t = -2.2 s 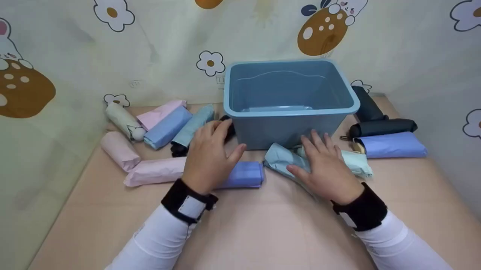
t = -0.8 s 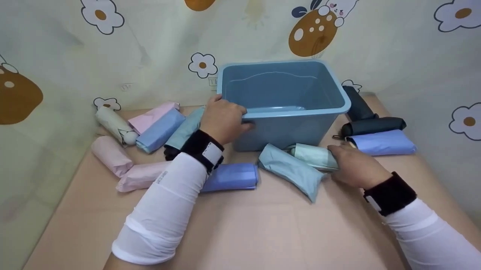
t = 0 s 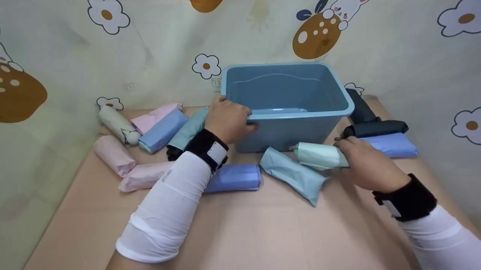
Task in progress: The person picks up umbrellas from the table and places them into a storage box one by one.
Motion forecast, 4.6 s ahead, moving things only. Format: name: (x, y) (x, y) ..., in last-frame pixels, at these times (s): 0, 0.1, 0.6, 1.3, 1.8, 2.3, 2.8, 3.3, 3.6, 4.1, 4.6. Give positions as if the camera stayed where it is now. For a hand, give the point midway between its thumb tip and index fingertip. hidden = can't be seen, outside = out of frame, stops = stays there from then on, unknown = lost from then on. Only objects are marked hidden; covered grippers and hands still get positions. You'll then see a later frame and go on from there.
mint green folded umbrella: (331, 157) (332, 147) (306, 80) (307, 98) (305, 108) (301, 108) stops
right hand: (333, 160) (335, 150) (311, 91) (312, 98) (312, 110) (310, 114) (311, 113) (310, 112) (308, 106) (356, 73) (377, 131)

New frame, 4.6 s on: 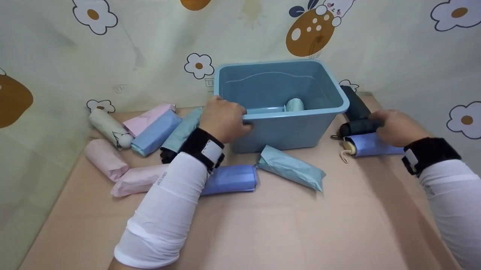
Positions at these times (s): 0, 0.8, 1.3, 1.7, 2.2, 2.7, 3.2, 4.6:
periwinkle folded umbrella with cream handle: (377, 145) (375, 145) (374, 150) (372, 151) (367, 147) (355, 142) (340, 113) (295, 78)
right hand: (373, 128) (375, 144) (380, 153) (378, 156) (364, 153) (352, 148) (336, 119) (296, 84)

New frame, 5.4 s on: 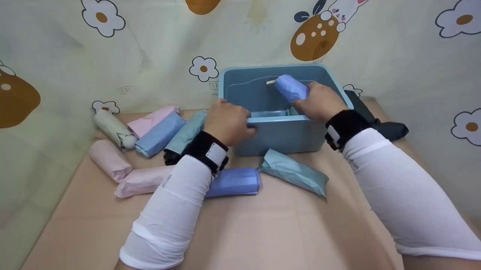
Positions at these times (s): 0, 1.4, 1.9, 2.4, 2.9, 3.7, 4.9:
periwinkle folded umbrella with cream handle: (296, 92) (292, 109) (293, 113) (290, 114) (290, 114) (278, 112) (278, 112)
right hand: (298, 97) (298, 113) (302, 113) (296, 114) (302, 113) (303, 114) (299, 106)

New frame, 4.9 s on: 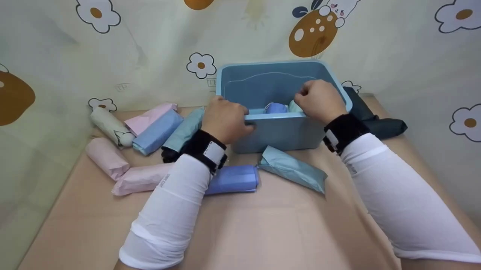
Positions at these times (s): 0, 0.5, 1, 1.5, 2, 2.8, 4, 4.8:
dark green folded umbrella: (383, 128) (383, 128) (383, 128) (383, 128) (383, 128) (383, 128) (363, 131) (371, 128)
right hand: (298, 103) (295, 99) (295, 98) (295, 98) (295, 98) (297, 101) (367, 114) (354, 132)

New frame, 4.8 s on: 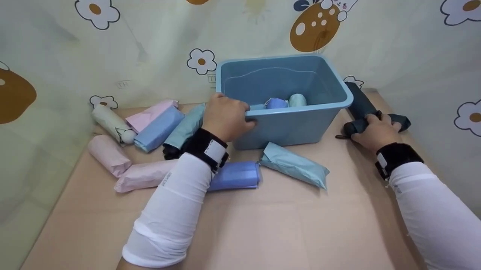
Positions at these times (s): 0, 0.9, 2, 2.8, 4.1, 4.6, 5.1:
dark green folded umbrella: (374, 124) (374, 124) (348, 140) (355, 124) (376, 74) (343, 62) (323, 71)
right hand: (357, 128) (355, 132) (348, 145) (352, 120) (377, 69) (344, 56) (322, 63)

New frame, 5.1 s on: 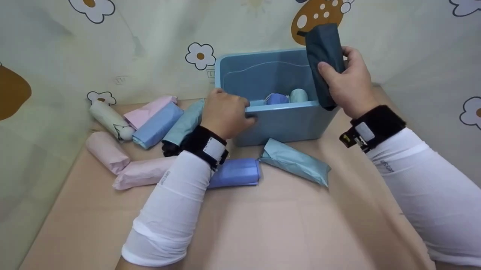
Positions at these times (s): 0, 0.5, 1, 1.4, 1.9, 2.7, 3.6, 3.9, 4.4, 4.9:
dark green folded umbrella: (325, 65) (308, 75) (301, 84) (301, 87) (299, 92) (296, 97) (290, 99) (279, 101) (269, 102) hidden
right hand: (324, 57) (303, 70) (295, 79) (296, 81) (296, 85) (294, 89) (291, 93) (284, 100) (273, 98) (274, 100)

